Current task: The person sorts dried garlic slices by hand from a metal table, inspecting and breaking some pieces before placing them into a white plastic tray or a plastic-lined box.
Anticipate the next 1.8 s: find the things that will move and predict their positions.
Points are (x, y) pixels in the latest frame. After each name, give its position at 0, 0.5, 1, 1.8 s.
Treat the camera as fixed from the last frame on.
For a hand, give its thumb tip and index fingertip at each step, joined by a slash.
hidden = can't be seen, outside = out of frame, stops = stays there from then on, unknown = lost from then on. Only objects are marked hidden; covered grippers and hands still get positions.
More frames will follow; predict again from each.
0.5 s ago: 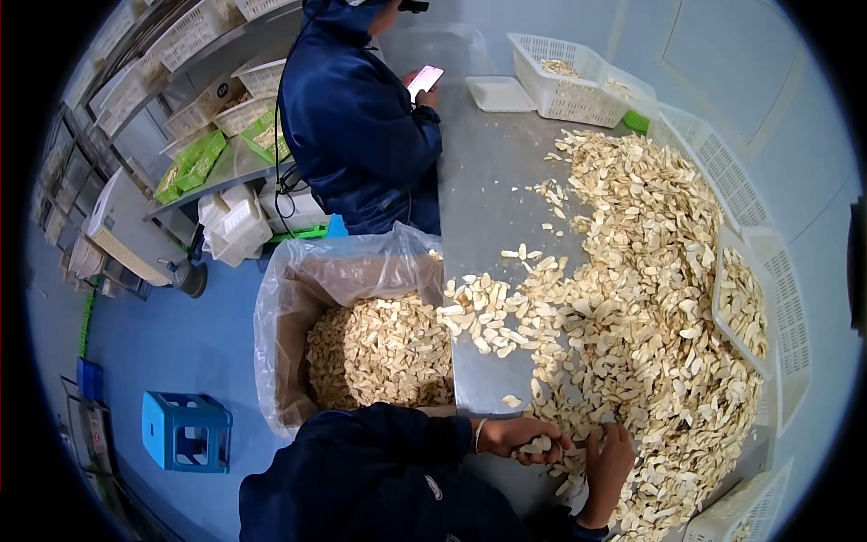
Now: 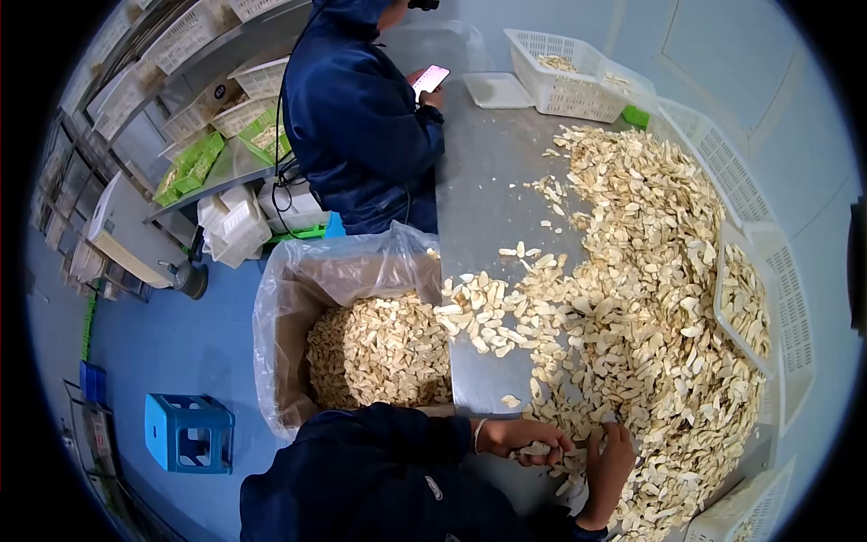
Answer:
right hand: (597, 437)/(609, 427) (597, 437)/(608, 428) (597, 440)/(608, 429) (593, 517)/(609, 505)

